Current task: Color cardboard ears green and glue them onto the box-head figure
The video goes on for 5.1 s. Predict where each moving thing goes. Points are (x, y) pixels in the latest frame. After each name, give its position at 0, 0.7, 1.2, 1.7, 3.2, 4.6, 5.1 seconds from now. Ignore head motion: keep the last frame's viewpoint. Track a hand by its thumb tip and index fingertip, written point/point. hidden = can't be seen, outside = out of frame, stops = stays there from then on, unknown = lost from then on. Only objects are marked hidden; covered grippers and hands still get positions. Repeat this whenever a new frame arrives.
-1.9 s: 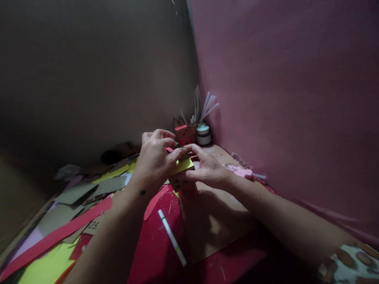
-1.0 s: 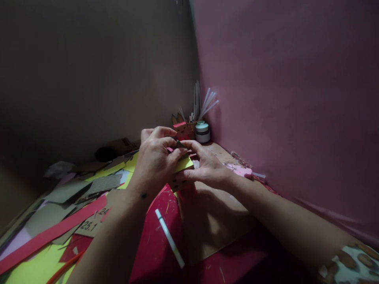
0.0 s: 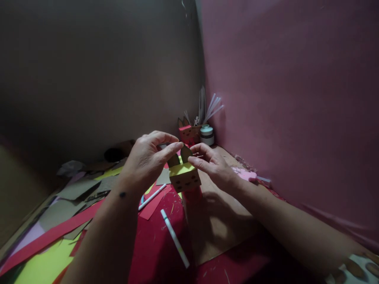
left hand: (184, 144)/(180, 145) (187, 150)/(186, 153) (187, 142)/(187, 149) (187, 143)/(188, 152) (179, 149)/(173, 161) (167, 140)/(163, 155) (166, 174)/(167, 175)
right hand: (188, 159)/(189, 155) (190, 159)/(193, 159) (190, 158)/(194, 159) (190, 159)/(194, 160) (190, 159)/(194, 160) (187, 193)/(180, 143) (186, 183)/(182, 147)

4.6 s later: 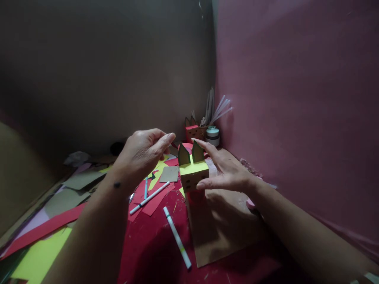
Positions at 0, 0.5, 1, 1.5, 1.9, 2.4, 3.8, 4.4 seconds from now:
box-head animal figure with yellow top: (195, 178) (194, 178) (197, 176) (197, 170) (195, 172) (177, 159) (176, 161) (172, 157)
left hand: (177, 135)/(172, 150) (173, 170)/(173, 171) (179, 173)/(177, 172) (194, 190)/(188, 173) (196, 190)/(196, 177) (185, 174)/(185, 168) (182, 177)/(178, 168) (182, 182)/(175, 173)
right hand: (195, 190)/(190, 139) (194, 180)/(191, 144) (200, 166)/(199, 138) (200, 164)/(204, 133) (200, 166)/(205, 134) (183, 182)/(185, 157) (183, 182)/(189, 150) (180, 180)/(194, 163)

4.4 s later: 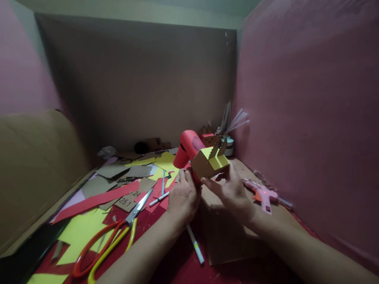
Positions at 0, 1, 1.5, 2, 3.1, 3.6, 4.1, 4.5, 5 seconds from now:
box-head animal figure with yellow top: (201, 156) (193, 136) (193, 138) (193, 140) stops
white marker with yellow band: (195, 243) (195, 243) (195, 243) (195, 243) (195, 243) (202, 217) (195, 190) (197, 192) (193, 195)
white marker with black ring: (160, 199) (160, 199) (160, 199) (160, 199) (160, 199) (160, 199) (172, 184) (175, 160) (189, 178)
left hand: (198, 183)/(192, 175) (206, 226)/(213, 218) (210, 227)/(211, 226) (209, 226)/(210, 226) (236, 281)/(235, 279) (193, 202)/(194, 194) (168, 188)/(166, 183) (176, 181)/(176, 177) (179, 190)/(178, 181)
right hand: (201, 179)/(214, 166) (196, 136)/(199, 132) unknown

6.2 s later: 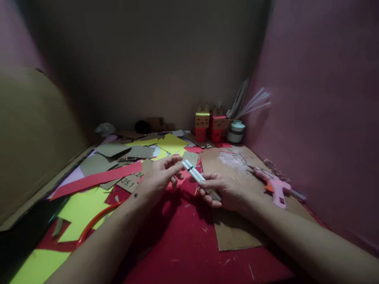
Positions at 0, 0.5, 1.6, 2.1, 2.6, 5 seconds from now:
white marker with yellow band: (200, 178) (204, 199) (203, 192) (192, 176) (212, 176) hidden
white marker with black ring: (196, 179) (201, 200) (199, 192) (189, 177) (205, 174) hidden
left hand: (186, 163)/(185, 162) (199, 172)/(189, 181) (203, 178)/(203, 186) (198, 173)/(197, 172) (202, 189)/(205, 192) (196, 195)/(203, 193)
right hand: (198, 187)/(194, 183) (205, 192)/(193, 204) (198, 195)/(191, 197) (206, 175)/(202, 161) (202, 183)/(199, 176) (226, 103)/(228, 102)

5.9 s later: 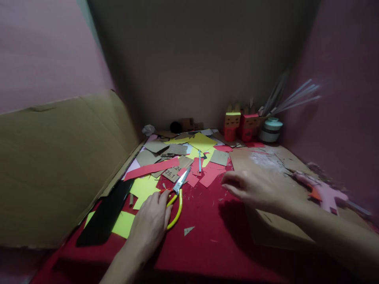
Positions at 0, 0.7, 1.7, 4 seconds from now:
light blue pencil: (200, 162) (200, 162) (170, 169) hidden
large cardboard sheet: (68, 162) (68, 162) (68, 162) (155, 156)
left hand: (169, 203)/(170, 195) (184, 178)/(181, 170) (175, 189)/(171, 182) (107, 152)/(111, 158)
right hand: (228, 186)/(227, 192) (227, 199)/(225, 203) (227, 199)/(225, 205) (231, 192)/(224, 188)

